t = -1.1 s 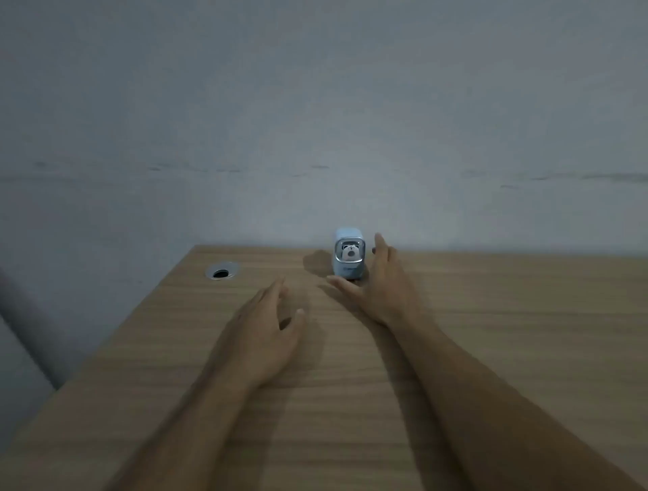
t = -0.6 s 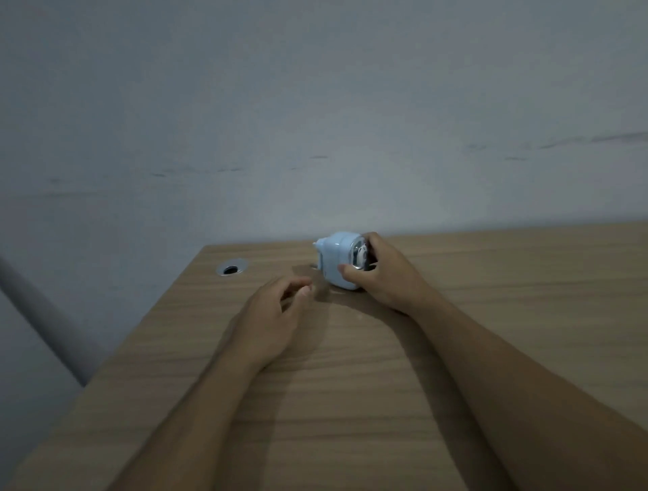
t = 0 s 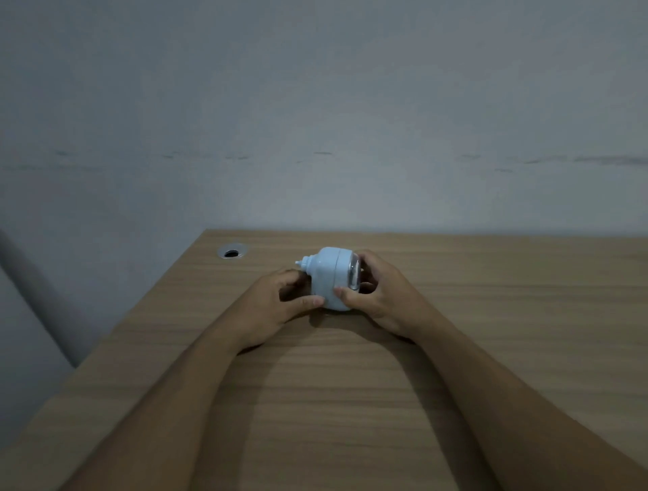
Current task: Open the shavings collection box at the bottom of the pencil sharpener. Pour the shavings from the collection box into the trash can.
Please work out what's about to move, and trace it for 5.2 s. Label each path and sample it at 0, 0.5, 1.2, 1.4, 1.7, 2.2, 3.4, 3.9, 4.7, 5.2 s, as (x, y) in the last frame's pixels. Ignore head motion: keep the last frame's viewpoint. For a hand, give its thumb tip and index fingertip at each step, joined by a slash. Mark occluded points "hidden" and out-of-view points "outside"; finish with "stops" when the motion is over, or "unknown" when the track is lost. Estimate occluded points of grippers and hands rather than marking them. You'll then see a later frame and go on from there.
light blue pencil sharpener: (333, 277) (341, 338) (346, 371) (349, 367) (355, 356) (345, 368) stops
translucent blue shavings collection box: hidden hidden (307, 389) (299, 390) (263, 410) (175, 478) outside outside outside outside
left hand: (321, 298)/(322, 276) (319, 374)/(322, 340) (309, 411)/(315, 365) (292, 412)/(294, 357) (245, 440)/(243, 372) outside/(161, 418) outside outside outside outside
right hand: (338, 288)/(340, 262) (348, 354)/(345, 311) (346, 402)/(344, 340) (348, 398)/(348, 343) (354, 387)/(361, 344) (361, 389)/(392, 320) outside outside outside outside

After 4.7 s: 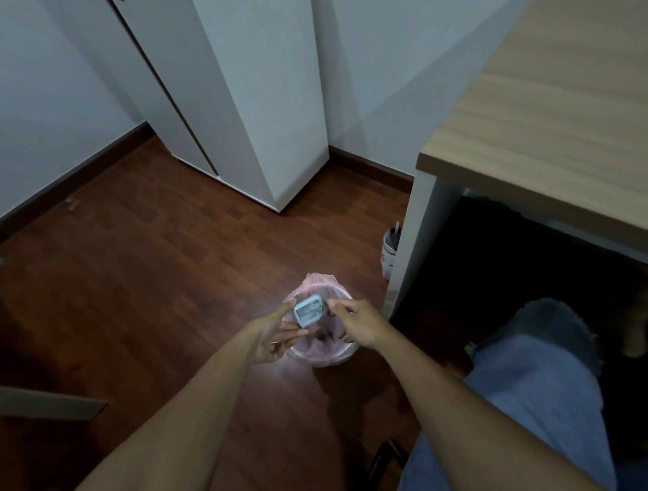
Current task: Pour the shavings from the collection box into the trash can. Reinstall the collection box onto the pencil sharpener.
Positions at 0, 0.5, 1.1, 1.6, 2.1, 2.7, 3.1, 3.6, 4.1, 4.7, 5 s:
translucent blue shavings collection box: (310, 311) (308, 296) (273, 164) outside outside outside outside outside hidden hidden hidden
left hand: (298, 303)/(304, 332) (296, 289)/(300, 312) (260, 171)/(263, 162) outside/(424, 14) outside outside outside outside outside outside outside
right hand: (334, 303)/(325, 306) (320, 280)/(318, 291) (294, 169)/(299, 138) outside outside outside outside outside outside outside outside

